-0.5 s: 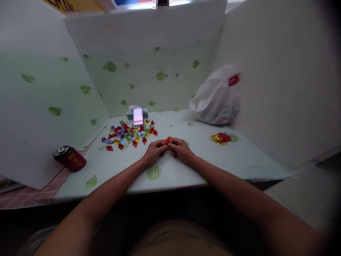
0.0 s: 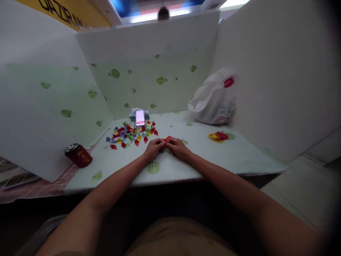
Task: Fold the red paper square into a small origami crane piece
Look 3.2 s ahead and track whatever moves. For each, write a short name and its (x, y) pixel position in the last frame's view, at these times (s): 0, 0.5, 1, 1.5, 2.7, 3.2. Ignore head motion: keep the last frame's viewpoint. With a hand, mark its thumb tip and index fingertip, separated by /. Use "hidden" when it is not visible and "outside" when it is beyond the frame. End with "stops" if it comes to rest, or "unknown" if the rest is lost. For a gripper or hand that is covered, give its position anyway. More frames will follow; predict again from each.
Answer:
left hand: (168, 141)/(164, 145) (166, 141)/(163, 143) (167, 138)/(164, 140) (165, 135)/(162, 139) (166, 138)/(165, 144) (165, 132)/(165, 139)
right hand: (165, 144)/(168, 147) (165, 146)/(165, 149) (165, 142)/(167, 144) (165, 139)/(167, 143) (169, 142)/(168, 149) (171, 134)/(169, 137)

